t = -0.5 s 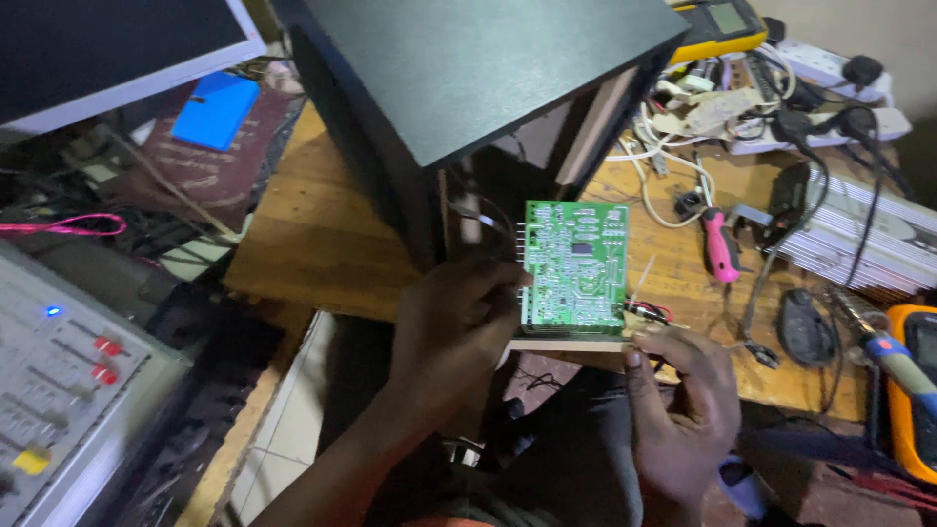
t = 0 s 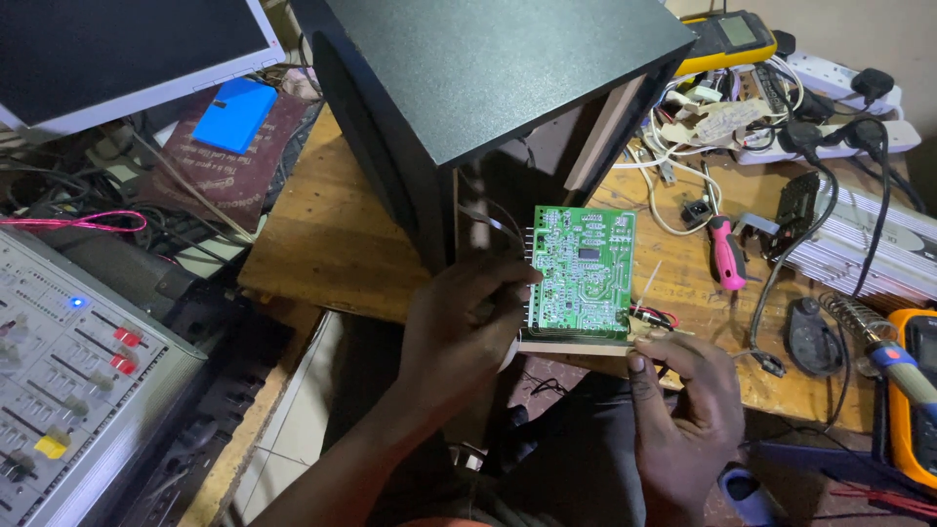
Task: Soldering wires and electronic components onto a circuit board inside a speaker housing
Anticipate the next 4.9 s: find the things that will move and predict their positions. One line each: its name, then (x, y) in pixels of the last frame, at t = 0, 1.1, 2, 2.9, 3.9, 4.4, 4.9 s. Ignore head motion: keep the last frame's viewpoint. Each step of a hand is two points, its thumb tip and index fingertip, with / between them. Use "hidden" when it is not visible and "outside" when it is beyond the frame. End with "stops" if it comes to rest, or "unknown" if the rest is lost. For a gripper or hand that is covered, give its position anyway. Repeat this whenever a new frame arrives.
blue soldering iron: (892, 359) (892, 359) (892, 359) (892, 359) (882, 449) (671, 351) (659, 349)
left hand: (521, 292)/(539, 281) (525, 299)/(546, 287) (531, 302)/(536, 294) (529, 306)/(531, 308) (526, 306)/(529, 315) (519, 305)/(517, 307) (518, 301)/(510, 308)
right hand: (640, 353)/(643, 347) (655, 362)/(663, 342) (769, 401)/(748, 370) (888, 402)/(885, 393) (880, 466)/(892, 453) (738, 366)/(728, 352) (728, 357)/(713, 347)

